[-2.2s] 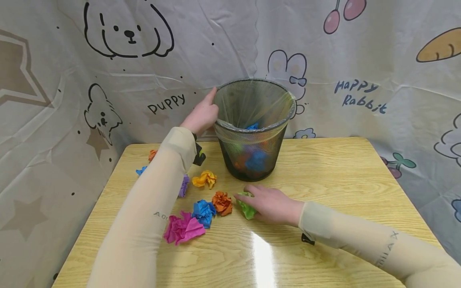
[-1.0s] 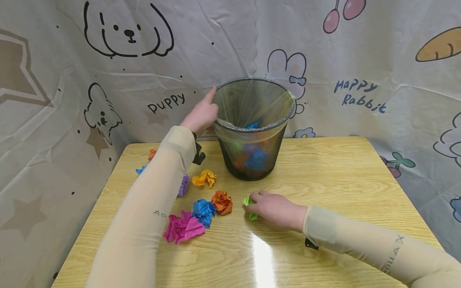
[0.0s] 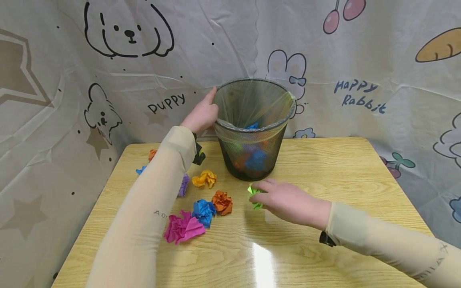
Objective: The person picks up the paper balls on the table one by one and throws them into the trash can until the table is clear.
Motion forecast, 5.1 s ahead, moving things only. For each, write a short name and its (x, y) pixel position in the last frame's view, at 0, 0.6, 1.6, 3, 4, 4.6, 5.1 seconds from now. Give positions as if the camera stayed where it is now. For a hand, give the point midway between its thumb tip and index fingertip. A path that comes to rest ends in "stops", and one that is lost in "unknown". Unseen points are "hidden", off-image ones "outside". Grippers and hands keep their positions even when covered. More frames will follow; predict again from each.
green crumpled paper ball: (256, 196) (261, 178) (280, 94) (256, 102) (242, 154) stops
right hand: (251, 202) (256, 186) (269, 105) (245, 104) (252, 85) (276, 78) (276, 86)

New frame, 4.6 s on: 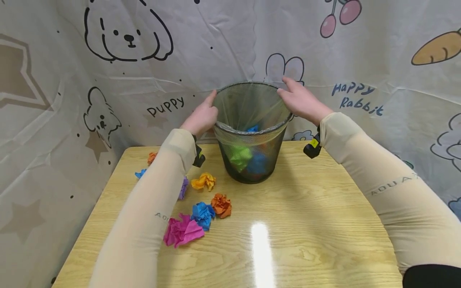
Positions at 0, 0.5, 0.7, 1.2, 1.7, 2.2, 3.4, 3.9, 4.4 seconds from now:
larger blue crumpled paper ball: hidden hidden hidden hidden (189, 152) (189, 152) (190, 152) (193, 156) (193, 164)
left hand: (211, 98) (213, 98) (213, 97) (216, 96) (208, 90) (185, 108) (191, 150) (190, 157) (187, 161)
right hand: (274, 81) (274, 89) (275, 91) stops

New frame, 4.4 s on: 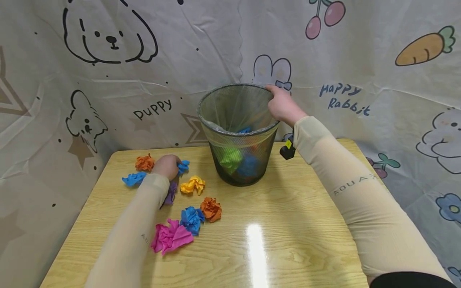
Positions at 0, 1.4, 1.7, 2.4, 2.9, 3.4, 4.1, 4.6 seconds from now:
larger blue crumpled paper ball: (181, 167) (180, 98) (202, 90) (234, 110) (239, 116) (238, 130) stops
left hand: (176, 164) (173, 100) (193, 93) (226, 110) (232, 115) (235, 113) (219, 90) (186, 93)

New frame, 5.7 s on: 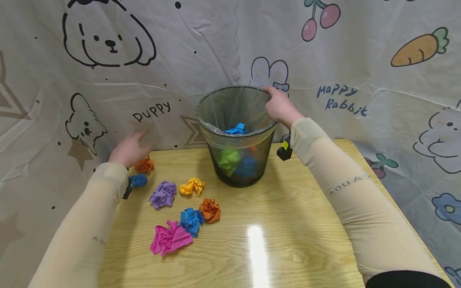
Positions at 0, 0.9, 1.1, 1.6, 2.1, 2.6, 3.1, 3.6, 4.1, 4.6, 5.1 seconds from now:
small blue crumpled paper ball: (138, 181) (140, 178) (141, 178) (142, 183) (141, 183) (145, 167) (151, 137) (169, 106) (191, 94) (219, 99) (225, 104)
left hand: (149, 137) (144, 173) (145, 176) (144, 183) (143, 184) (150, 167) (155, 136) (174, 105) (196, 95) (222, 100) (227, 106)

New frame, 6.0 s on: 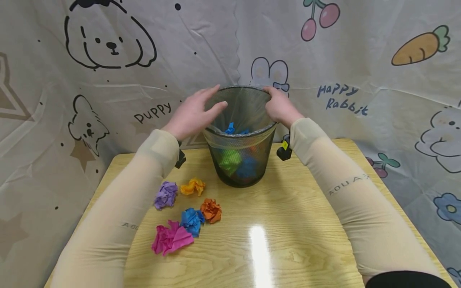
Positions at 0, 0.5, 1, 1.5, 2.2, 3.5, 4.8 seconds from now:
orange crumpled paper ball: (147, 163) (147, 163) (147, 163) (147, 163) (152, 167) (151, 176) (151, 180)
left hand: (219, 95) (188, 96) (159, 127) (154, 152) (154, 163) (150, 173) (147, 176)

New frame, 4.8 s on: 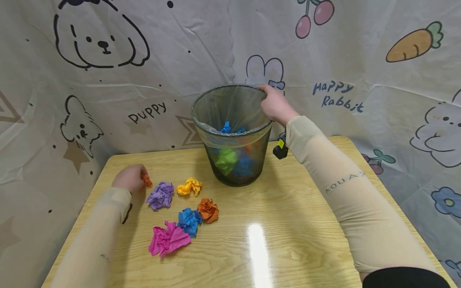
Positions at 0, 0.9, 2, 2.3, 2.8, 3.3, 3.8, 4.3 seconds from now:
orange crumpled paper ball: (146, 181) (162, 114) (227, 113) (251, 130) stops
left hand: (142, 177) (162, 115) (229, 108) (226, 102) (203, 95) (167, 106) (160, 134) (164, 167)

